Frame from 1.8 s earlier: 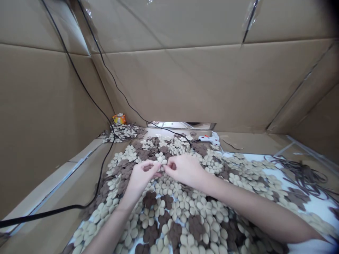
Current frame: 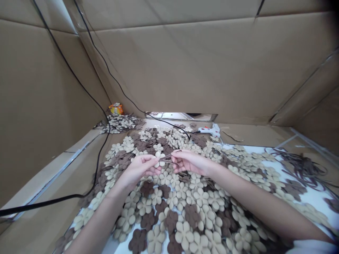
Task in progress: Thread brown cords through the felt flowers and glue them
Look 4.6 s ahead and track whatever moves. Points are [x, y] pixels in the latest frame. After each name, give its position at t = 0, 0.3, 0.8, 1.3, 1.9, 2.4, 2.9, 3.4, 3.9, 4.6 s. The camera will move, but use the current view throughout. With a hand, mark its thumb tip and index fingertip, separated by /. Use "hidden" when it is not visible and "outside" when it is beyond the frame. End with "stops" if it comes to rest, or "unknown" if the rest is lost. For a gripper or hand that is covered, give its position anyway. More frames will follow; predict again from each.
beige felt flower with brown cord loop: [159, 159] [160, 160] [162, 161] [163, 161] [163, 163] [163, 162] [164, 163] [162, 162] [166, 163] [168, 165]
left hand: [161, 159]/[160, 163] [163, 159]/[160, 164] [163, 161]/[160, 164] [166, 162]/[162, 165] [166, 163]/[160, 167] [167, 164]/[161, 167] [167, 164]/[162, 169] [167, 163]/[162, 167] [168, 163]/[166, 168] [170, 165]/[169, 170]
right hand: [172, 154]/[174, 162] [176, 149]/[177, 156] [171, 158]/[169, 161] [172, 159]/[173, 165] [179, 160]/[176, 163] [184, 157]/[178, 159] [184, 159]/[179, 161] [182, 159]/[177, 162] [184, 159]/[180, 163] [185, 158]/[180, 162]

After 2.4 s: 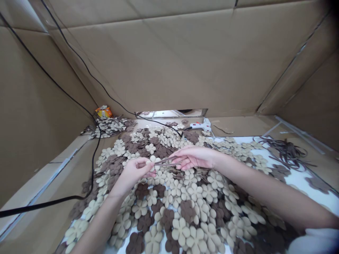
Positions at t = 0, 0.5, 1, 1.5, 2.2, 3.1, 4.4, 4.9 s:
beige felt flower with brown cord loop: [155, 163] [155, 163] [153, 163] [157, 163] [159, 165] [163, 168] [161, 168] [158, 169]
left hand: [158, 164]/[153, 168] [158, 164]/[155, 169] [158, 163]/[153, 168] [159, 163]/[159, 168] [162, 164]/[161, 170] [166, 169]/[164, 175] [166, 167]/[164, 174] [163, 167]/[161, 175]
right hand: [175, 155]/[170, 157] [175, 157]/[171, 160] [174, 157]/[170, 161] [176, 157]/[172, 162] [177, 156]/[172, 160] [174, 158]/[170, 152] [168, 164]/[173, 171] [172, 165]/[176, 172]

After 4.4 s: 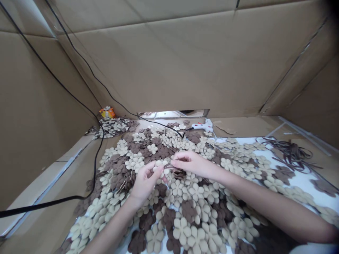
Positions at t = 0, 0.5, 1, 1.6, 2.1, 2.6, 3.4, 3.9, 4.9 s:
bundle of brown cords: [289, 153] [289, 153] [289, 153] [289, 153] [289, 153] [289, 153] [289, 153] [285, 151] [305, 126]
left hand: [167, 166]/[166, 173] [164, 166]/[163, 175] [163, 169]/[162, 178] [163, 168]/[162, 176] [171, 172]/[166, 181] [171, 172]/[169, 176] [169, 172]/[167, 175] [170, 172]/[167, 181] [170, 172]/[166, 181]
right hand: [170, 164]/[174, 171] [174, 165]/[178, 172] [207, 168]/[208, 176] [235, 163]/[231, 169] [211, 184]/[211, 188] [219, 197]/[209, 192] outside [296, 162]/[278, 137] [307, 122]/[300, 121]

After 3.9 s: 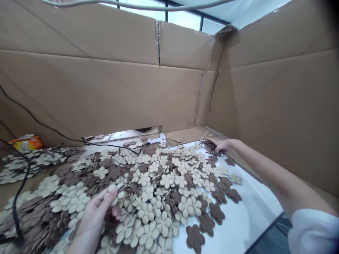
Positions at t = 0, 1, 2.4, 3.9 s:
bundle of brown cords: [211, 146] [206, 126] [166, 161] [166, 161]
single brown cord: hidden hidden [209, 149] [185, 132]
right hand: [217, 151]/[206, 138] [206, 124]/[205, 124] [209, 147]/[211, 148] [187, 129]/[187, 129]

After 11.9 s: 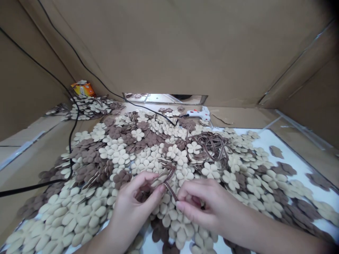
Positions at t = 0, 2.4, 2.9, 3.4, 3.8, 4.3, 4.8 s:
left hand: [162, 187]/[160, 183] [90, 103]/[89, 104] [113, 118]/[113, 115] unknown

